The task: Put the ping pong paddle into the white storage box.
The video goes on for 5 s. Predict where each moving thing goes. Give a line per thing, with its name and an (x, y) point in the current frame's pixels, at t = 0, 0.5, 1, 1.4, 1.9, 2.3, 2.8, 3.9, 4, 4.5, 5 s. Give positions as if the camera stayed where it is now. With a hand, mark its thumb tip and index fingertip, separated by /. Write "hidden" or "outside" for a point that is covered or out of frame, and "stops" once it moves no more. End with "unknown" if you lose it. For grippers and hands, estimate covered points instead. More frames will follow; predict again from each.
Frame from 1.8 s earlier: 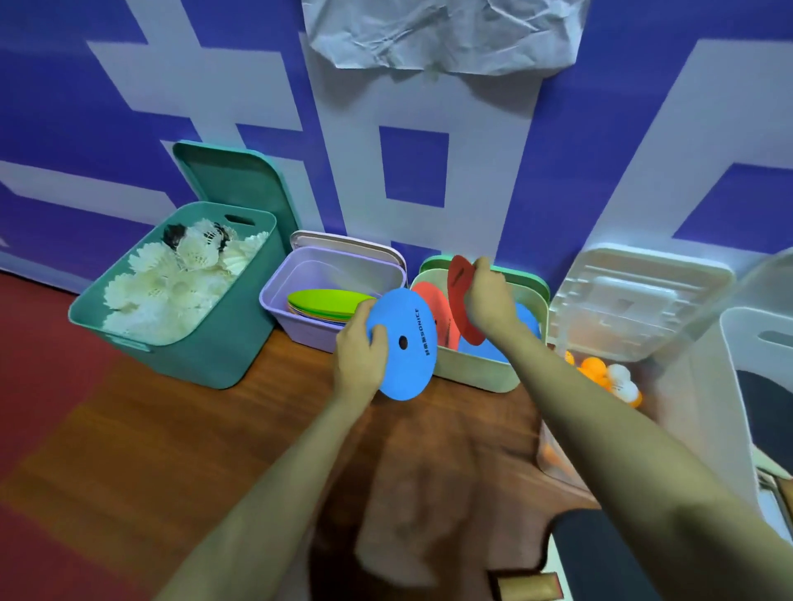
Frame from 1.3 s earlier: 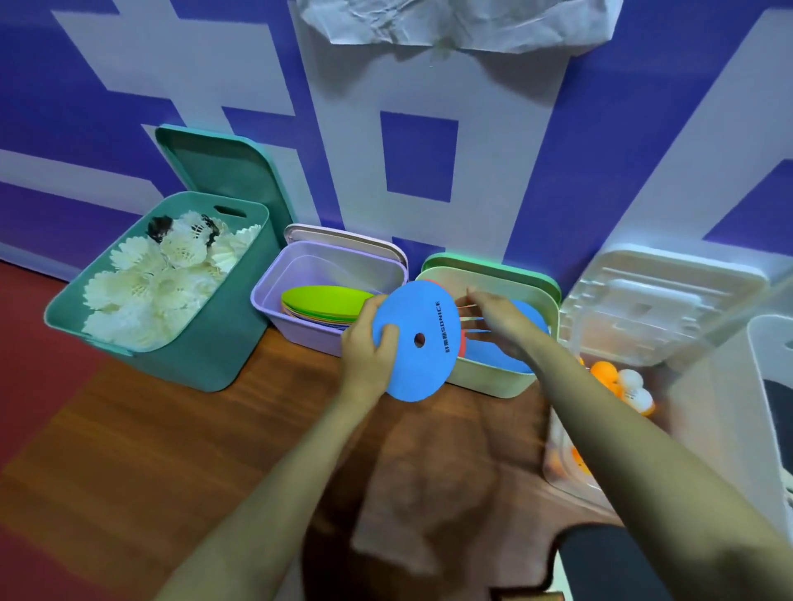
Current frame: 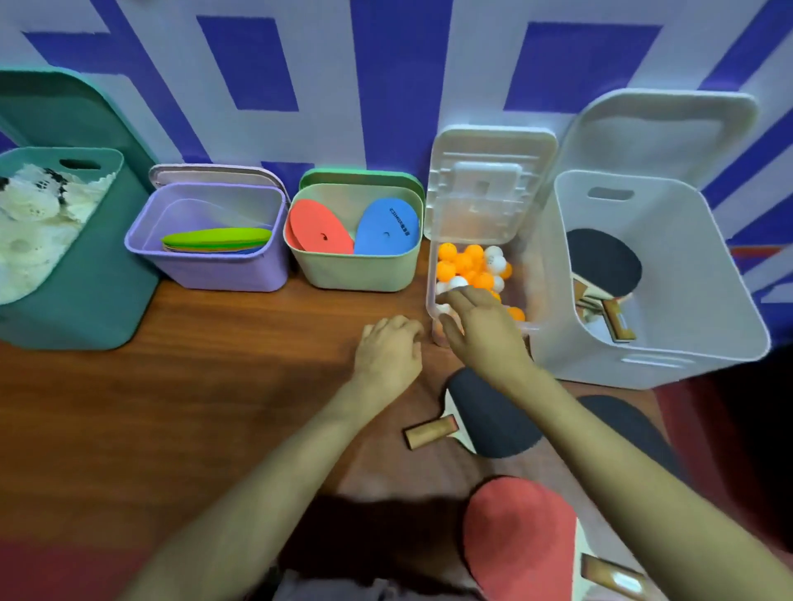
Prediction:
red-faced ping pong paddle: (527, 543) (527, 543) (527, 548) (514, 453) (572, 294) (608, 246) (618, 241) (560, 231) stops
black-faced ping pong paddle: (489, 415) (489, 415) (489, 415) (478, 374) (468, 378) (511, 278) (584, 199) (604, 248) (608, 247) (615, 257) (615, 257)
black-faced ping pong paddle: (634, 431) (634, 431) (634, 431) (634, 431) (634, 431) (634, 431) (634, 431) (634, 431) (634, 431) (634, 431) (613, 451)

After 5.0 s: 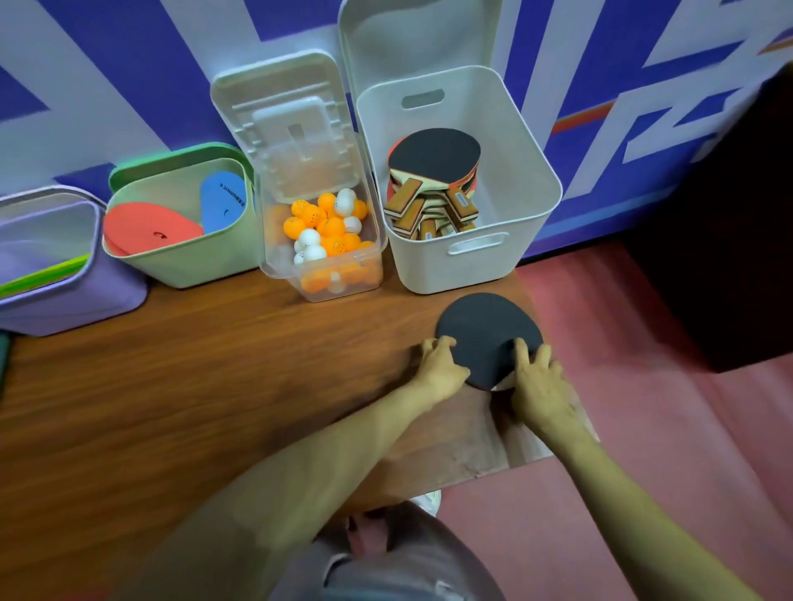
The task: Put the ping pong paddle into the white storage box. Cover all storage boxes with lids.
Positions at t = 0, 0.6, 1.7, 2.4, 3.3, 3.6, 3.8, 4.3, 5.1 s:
black-faced ping pong paddle: (488, 340) (300, 332) (430, 126) (421, 142) (430, 149) (430, 149) (430, 149) (430, 149) hidden
large white box lid: (421, 35) (421, 35) (421, 35) (421, 35) (423, 14) outside outside (438, 4) (454, 148)
left hand: (465, 367)/(453, 339) (254, 326)/(235, 325) (412, 157)/(413, 157) (392, 124)/(398, 108) outside outside outside (324, 16)/outside (387, 224)/(405, 211)
right hand: (525, 390)/(521, 343) (354, 363)/(329, 317) (447, 157)/(450, 128) (426, 108)/(425, 89) outside outside outside outside (493, 149)/(527, 113)

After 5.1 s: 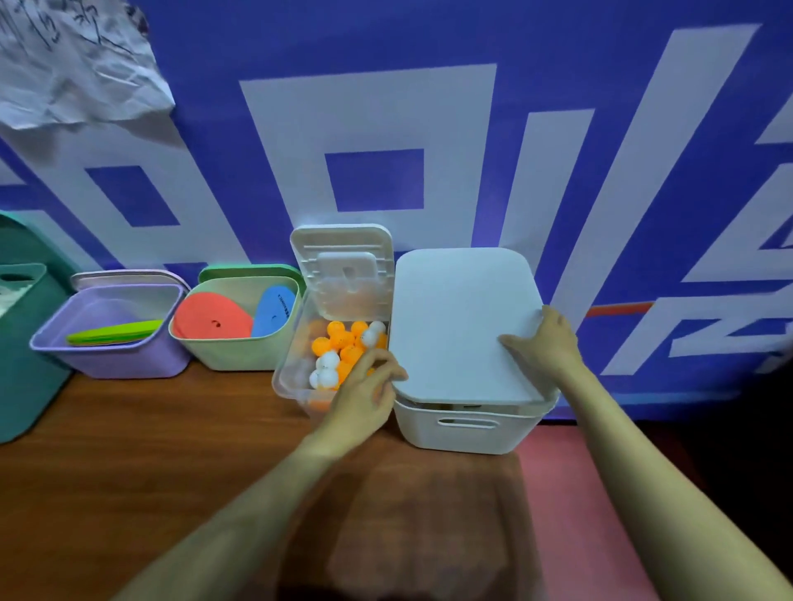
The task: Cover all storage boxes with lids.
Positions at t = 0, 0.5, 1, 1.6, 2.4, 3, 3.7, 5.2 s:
translucent white lid with handle: (346, 271) (346, 271) (346, 271) (346, 271) (346, 271) (346, 271) (346, 271) (318, 273)
left hand: (384, 381)/(403, 374) (410, 395)/(393, 369) (411, 373)/(406, 350) (412, 393)/(403, 371) (421, 351)/(393, 325) (447, 287)/(423, 271) (436, 292)/(435, 284) (282, 335)/(285, 350)
right hand: (500, 337)/(541, 311) (505, 334)/(541, 311) (511, 335)/(544, 313) (517, 354)/(541, 333) (521, 351)/(544, 331) (488, 280)/(512, 263) (489, 281)/(492, 279) (346, 267)/(334, 257)

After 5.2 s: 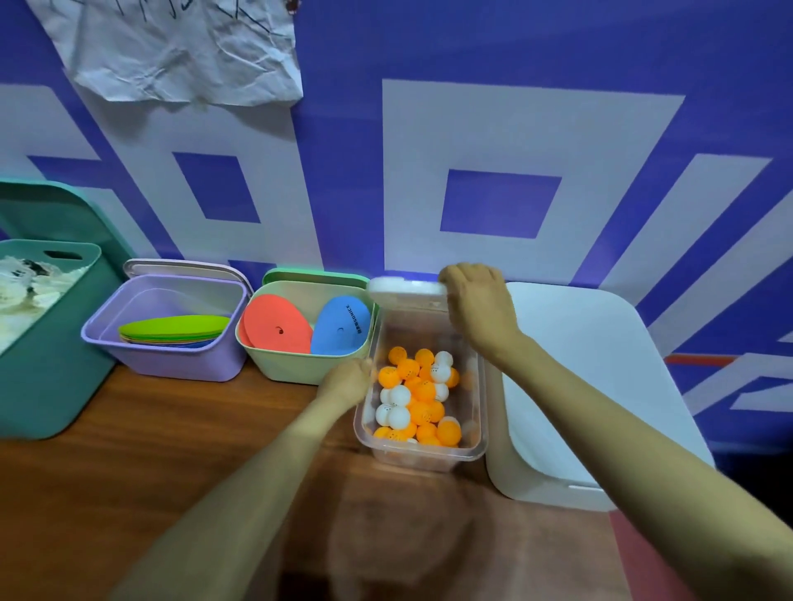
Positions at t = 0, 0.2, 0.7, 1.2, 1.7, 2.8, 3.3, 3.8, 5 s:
translucent white lid with handle: (411, 295) (424, 338) (426, 373) (425, 384) (426, 371) (409, 342) stops
light green lid: (317, 275) (317, 275) (317, 275) (317, 275) (317, 275) (310, 273) (306, 270) (308, 315) (306, 319)
left hand: (368, 359)/(367, 375) (342, 333)/(359, 347) (367, 395)/(365, 379) (367, 414)/(363, 394) (366, 404)/(367, 385) (292, 350)/(297, 350) (288, 354)/(292, 356) (252, 320)/(238, 308) (260, 339)/(237, 320)
right hand: (461, 298)/(447, 285) (441, 382)/(434, 361) (433, 450)/(427, 424) (421, 414)/(429, 385) (410, 376)/(438, 349) (335, 276)/(333, 268) (338, 275)/(326, 266) (312, 356)/(302, 343) (293, 347)/(308, 332)

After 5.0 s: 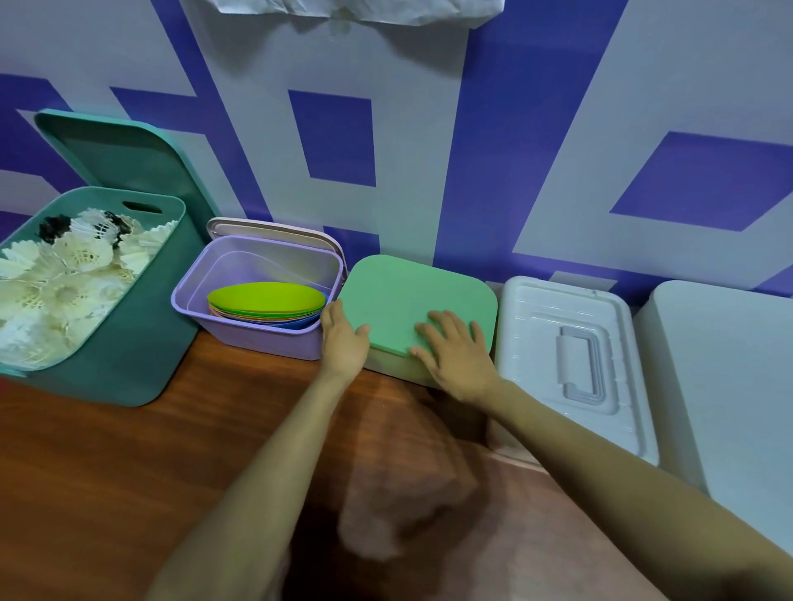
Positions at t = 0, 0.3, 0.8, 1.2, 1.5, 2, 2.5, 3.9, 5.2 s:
pale pink lid: (276, 232) (276, 232) (276, 232) (276, 232) (276, 232) (276, 232) (262, 229) (242, 284) (244, 284)
left hand: (365, 325)/(337, 300) (365, 326)/(335, 305) (382, 320)/(342, 295) (381, 337)/(345, 307) (359, 348)/(351, 345) (276, 321)/(268, 306) (261, 311)/(244, 319) (210, 320)/(179, 310) (249, 271)/(224, 253)
right hand: (412, 343)/(418, 321) (398, 311)/(406, 286) (395, 305)/(403, 275) (405, 318)/(405, 291) (420, 335)/(418, 315) (347, 284)/(342, 257) (304, 231)/(300, 223) (261, 335)/(265, 332) (267, 290)/(290, 258)

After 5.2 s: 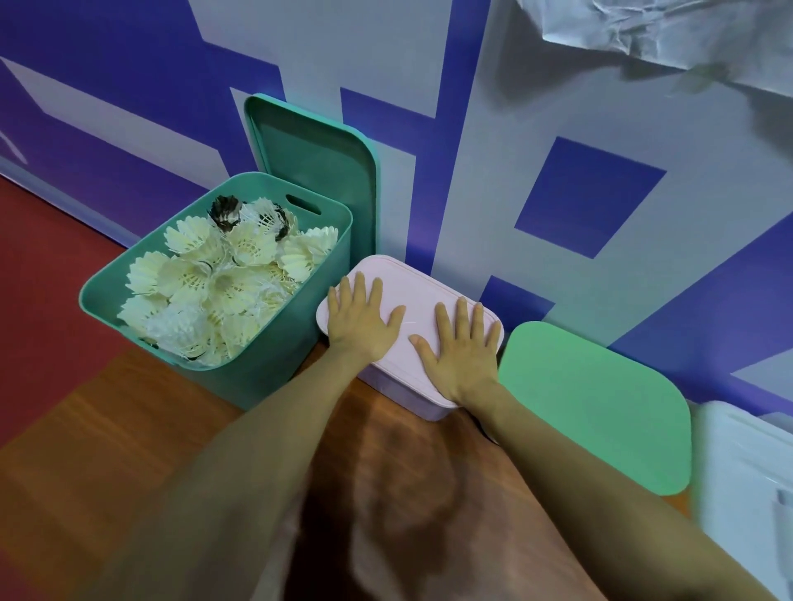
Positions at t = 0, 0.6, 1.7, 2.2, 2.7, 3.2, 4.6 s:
large teal lid: (316, 155) (316, 155) (305, 158) (243, 137) (213, 238) (228, 270) (242, 277)
left hand: (399, 304)/(373, 275) (357, 298)/(362, 284) (298, 301)/(310, 295) (199, 216)/(218, 221) (96, 254)/(51, 249) (106, 328)/(69, 313) (78, 292)/(68, 298)
right hand: (418, 334)/(443, 300) (408, 303)/(423, 272) (365, 159)/(356, 148) (287, 104)/(269, 82) (192, 321)/(178, 300) (242, 299)/(270, 261) (224, 274)/(257, 242)

